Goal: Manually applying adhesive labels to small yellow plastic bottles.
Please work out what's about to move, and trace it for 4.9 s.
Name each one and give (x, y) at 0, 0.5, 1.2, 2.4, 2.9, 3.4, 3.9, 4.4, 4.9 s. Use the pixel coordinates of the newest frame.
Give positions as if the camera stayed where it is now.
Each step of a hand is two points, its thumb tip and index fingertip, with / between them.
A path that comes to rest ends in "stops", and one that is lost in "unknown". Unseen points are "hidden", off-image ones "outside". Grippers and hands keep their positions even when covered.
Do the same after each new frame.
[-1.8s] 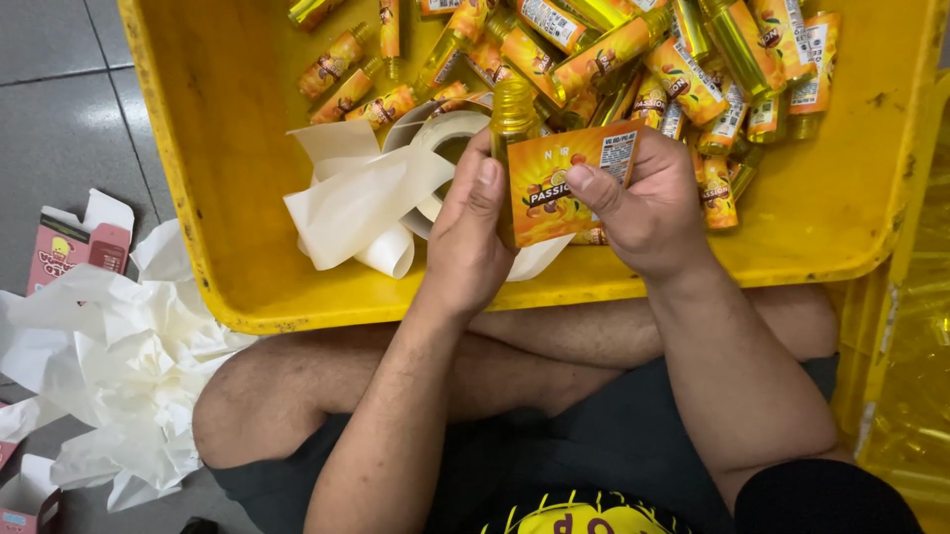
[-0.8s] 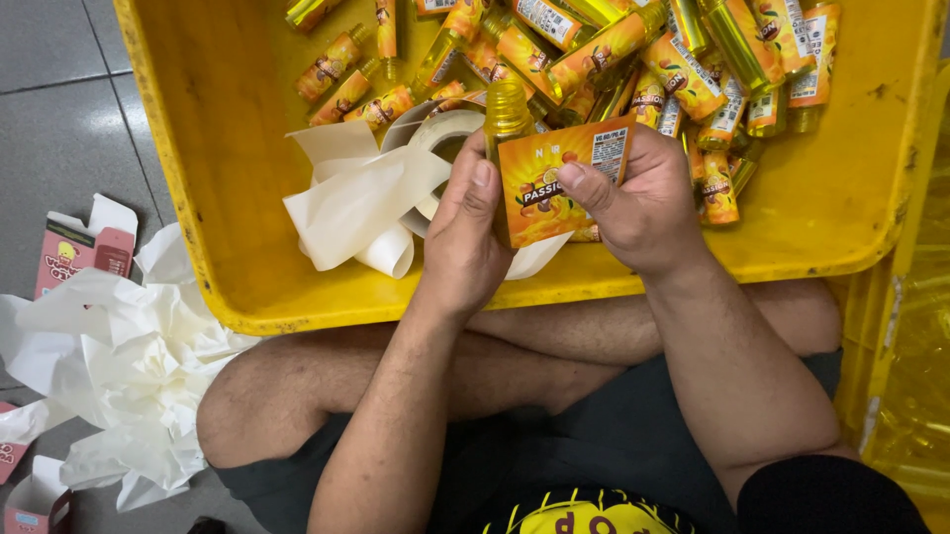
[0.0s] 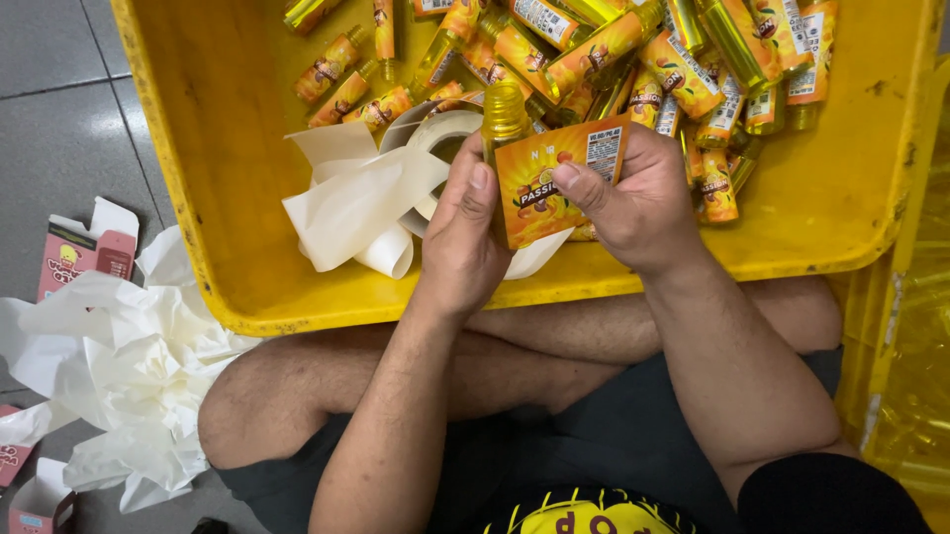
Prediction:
small yellow plastic bottle: (505, 157) (506, 158) (517, 159) (499, 183) (495, 184) (533, 161) (542, 184) (537, 175) (533, 184)
orange Passion label: (558, 182) (557, 182) (560, 181) (541, 195) (532, 199) (554, 177) (552, 194) (550, 183) (542, 187)
left hand: (476, 169)/(512, 115) (478, 169)/(514, 115) (564, 243)/(526, 122) (477, 186)/(512, 116) (416, 175)/(513, 123) (539, 212)/(528, 131) (542, 237)/(534, 173) (542, 220)/(544, 162) (531, 223)/(532, 156)
right hand: (569, 172)/(561, 166) (565, 170)/(558, 164) (586, 142)/(569, 149) (561, 156)/(558, 183) (556, 162)/(560, 195) (586, 133)/(571, 171) (575, 144)/(563, 176) (557, 176)/(573, 153) (523, 215)/(554, 163)

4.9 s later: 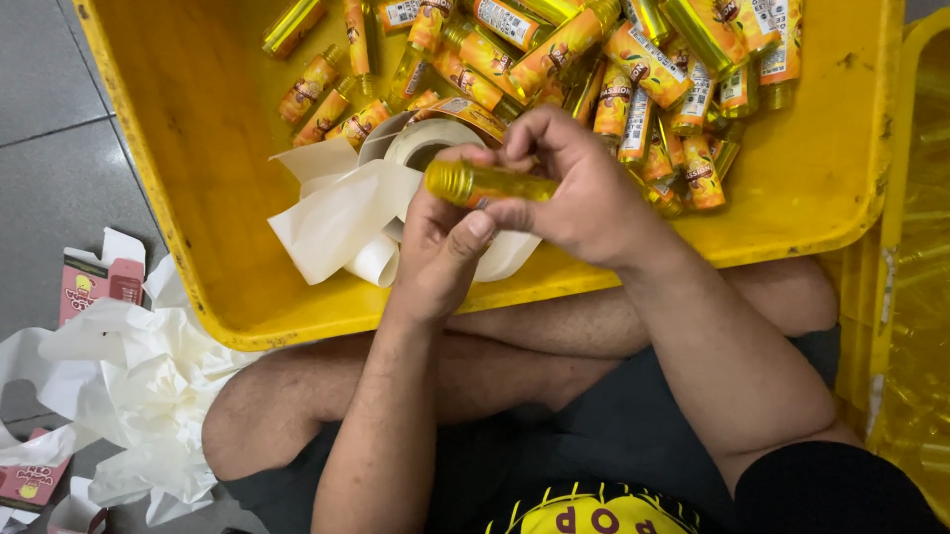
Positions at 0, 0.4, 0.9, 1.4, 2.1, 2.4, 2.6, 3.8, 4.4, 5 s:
small yellow plastic bottle: (493, 185) (476, 195) hidden hidden hidden hidden hidden hidden hidden hidden
label roll with white backing strip: (420, 160) (420, 160) (428, 172) (432, 172) (444, 183) (446, 206) (446, 222) (415, 162) (405, 132) (405, 132)
orange Passion label: hidden hidden hidden hidden hidden (460, 235) (490, 311) (512, 154) (650, 243) outside
left hand: (490, 224)/(489, 159) (457, 201)/(450, 194) (485, 265)/(494, 212) (515, 279)/(476, 231) (460, 271)/(461, 197) (463, 339)/(441, 233) (478, 388)/(436, 298) (406, 241)/(436, 177) (676, 347)/(627, 225) outside
right hand: (488, 217)/(514, 164) (487, 227)/(487, 181) (537, 139)/(568, 91) (547, 148)/(545, 91) (543, 179)/(510, 108) (539, 282)/(572, 252) (543, 301)/(594, 323) (538, 150)/(513, 159) (647, 309)/(667, 256) outside

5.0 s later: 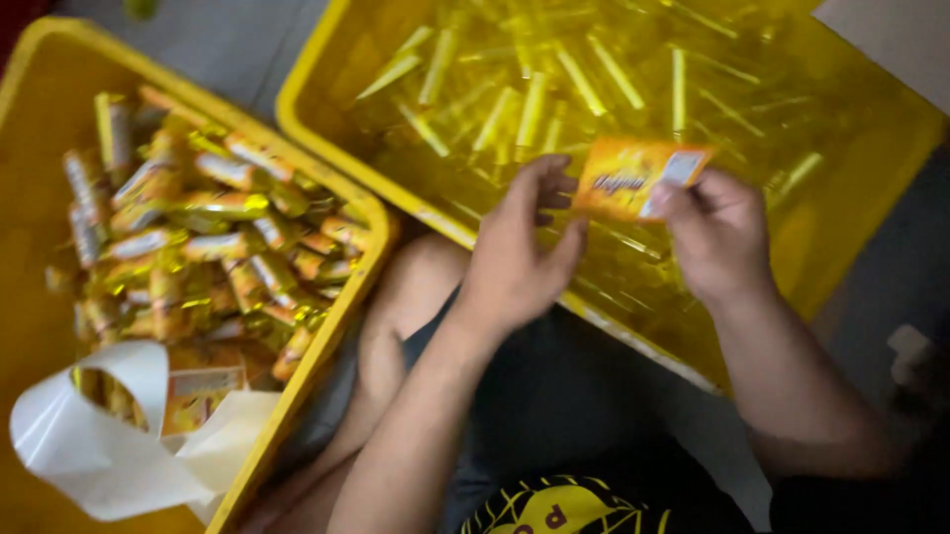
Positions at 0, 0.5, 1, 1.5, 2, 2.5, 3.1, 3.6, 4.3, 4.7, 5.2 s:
orange Passion label: (638, 179) (738, 95) (673, 137) (133, 426) (134, 446) (216, 380) (202, 406) (200, 410) (195, 415) (193, 415) (172, 426)
small yellow plastic bottle: hidden hidden (483, 139) (54, 511) (94, 485) (143, 430) (132, 447) (130, 450) (126, 455) (105, 465) (135, 451)
left hand: (577, 230)/(562, 162) (657, 68)/(606, 50) (502, 182)/(480, 134) outside/(17, 498) (85, 510)/(70, 467) (119, 449)/(129, 398) (108, 464)/(117, 409) (109, 465)/(117, 412) (103, 471)/(115, 416) (83, 485)/(105, 421) (175, 471)/(128, 411)
right hand: (666, 197)/(656, 182) (748, 116)/(742, 118) (680, 154)/(688, 136) (158, 434)/(133, 393) (142, 449)/(109, 421) (201, 368)/(204, 351) (178, 390)/(193, 374) (176, 396)/(188, 380) (174, 402)/(185, 386) (173, 404)/(184, 385) (174, 382)/(171, 371)

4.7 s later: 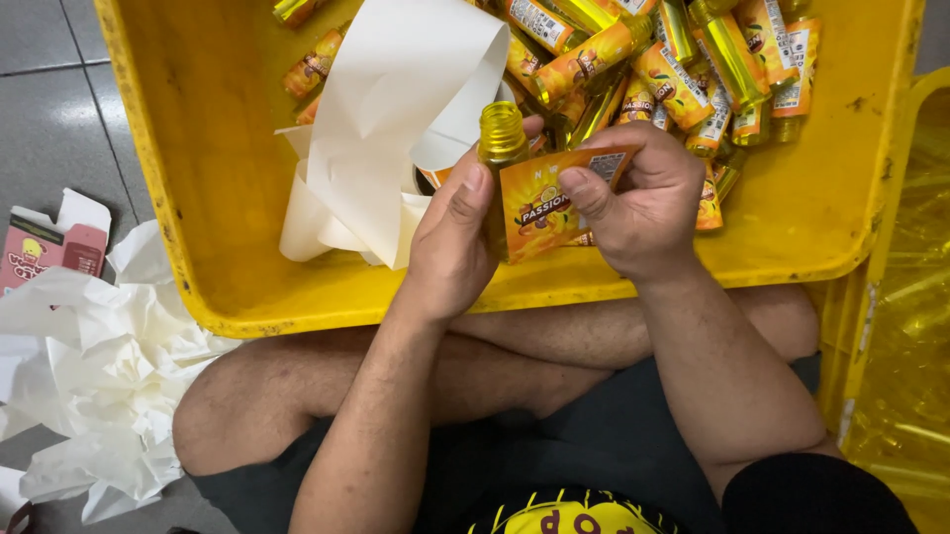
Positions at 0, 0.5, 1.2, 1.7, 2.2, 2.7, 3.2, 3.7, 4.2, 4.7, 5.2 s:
label roll with white backing strip: (408, 136) (408, 136) (408, 136) (408, 136) (408, 136) (408, 136) (408, 136) (408, 136) (429, 128) (473, 155) (470, 144)
orange Passion label: (558, 200) (560, 201) (543, 213) (550, 225) (551, 231) (549, 222) (530, 203) (509, 183) hidden hidden hidden
small yellow plastic bottle: (506, 178) (518, 187) (508, 199) (531, 209) (541, 214) (540, 202) (522, 190) (487, 189) hidden hidden hidden
left hand: (486, 182)/(541, 125) (564, 269)/(543, 132) (531, 239)/(545, 154) (526, 257)/(530, 185) (530, 260)/(539, 171) (523, 216)/(548, 166) (540, 221)/(539, 161) (482, 185)/(449, 159) (429, 189)/(432, 146) (495, 253)/(502, 207) (481, 208)/(479, 169)
right hand: (568, 174)/(580, 162) (602, 157)/(603, 140) (592, 160)/(587, 170) (586, 161)/(582, 179) (576, 166)/(578, 190) (570, 165)/(566, 184) (527, 194)/(551, 155) (521, 231)/(517, 176) (587, 138)/(612, 72) (628, 112)/(631, 67) (586, 142)/(646, 39)

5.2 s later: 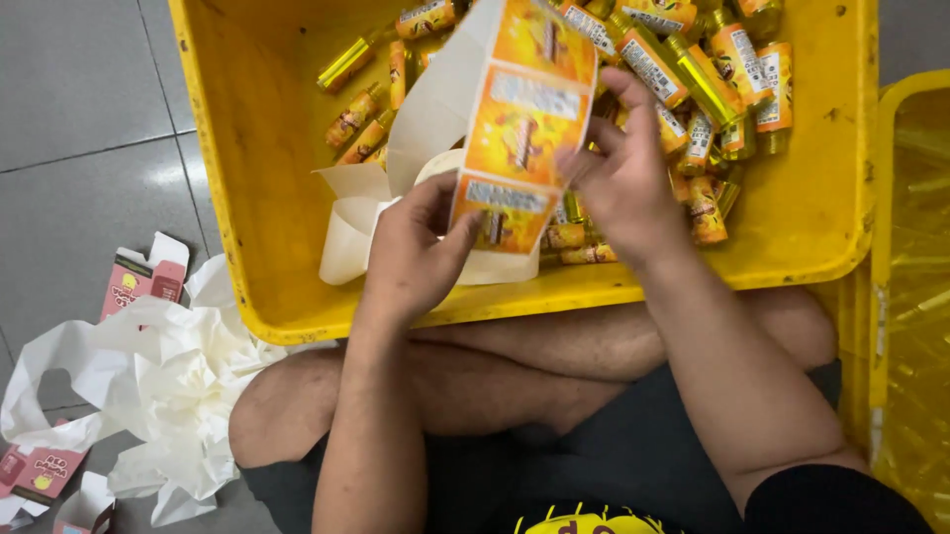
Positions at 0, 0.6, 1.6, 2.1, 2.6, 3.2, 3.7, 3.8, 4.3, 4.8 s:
label roll with white backing strip: (468, 171) (450, 165) (454, 181) (440, 184) stops
orange Passion label: (502, 217) (494, 164) (561, 145) (738, 274) outside outside outside outside (592, 228) (556, 200)
small yellow plastic bottle: hidden hidden hidden hidden hidden outside (890, 337) (823, 329) (497, 210) (477, 183)
left hand: (473, 220)/(472, 189) (492, 218)/(492, 214) (418, 243)/(428, 213) (761, 349)/(736, 232) outside outside (891, 375)/(909, 293) (810, 379)/(855, 290) (479, 245)/(488, 168) (459, 188)/(479, 136)
right hand: (559, 160)/(603, 75) (505, 214)/(504, 187) (602, 138)/(596, 142) (712, 329)/(741, 277) outside outside outside outside (603, 223)/(624, 209) (560, 196)/(574, 176)

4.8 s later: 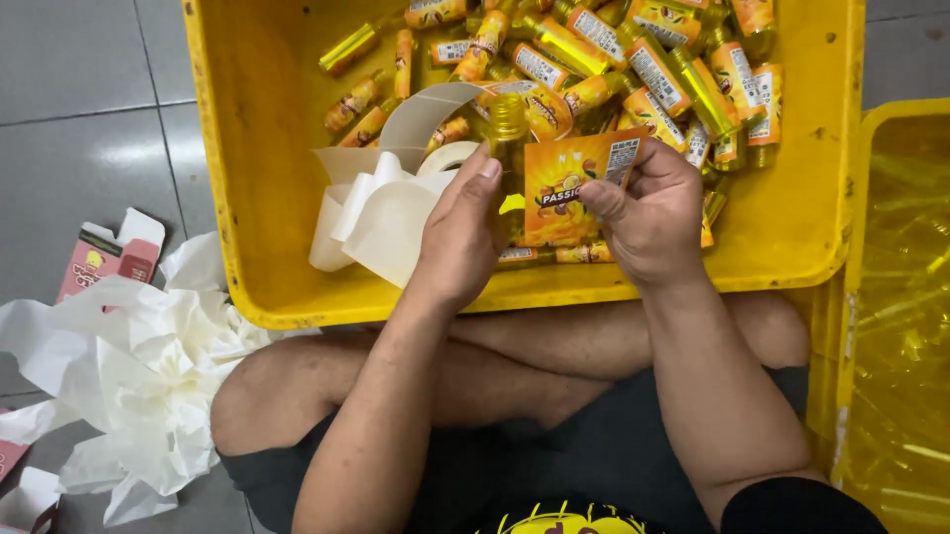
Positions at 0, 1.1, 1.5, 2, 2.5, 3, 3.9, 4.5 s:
orange Passion label: (579, 188) (560, 197) (561, 200) (562, 204) (568, 215) (572, 225) (580, 227) (583, 236)
small yellow plastic bottle: (508, 166) (509, 167) (511, 174) (516, 180) (533, 194) (540, 202) (554, 214) (566, 228)
left hand: (494, 167)/(509, 123) (488, 170)/(524, 127) (492, 174)/(529, 136) (491, 183)/(542, 145) (534, 231)/(566, 159) (565, 280)/(571, 173) (544, 245)/(569, 194) (556, 275)/(556, 179)
right hand: (583, 185)/(597, 167) (571, 199)/(586, 177) (571, 197)/(588, 176) (575, 202)/(588, 187) (619, 170)/(617, 220) (617, 176)/(619, 227) (623, 167)/(600, 213) (614, 183)/(590, 218)

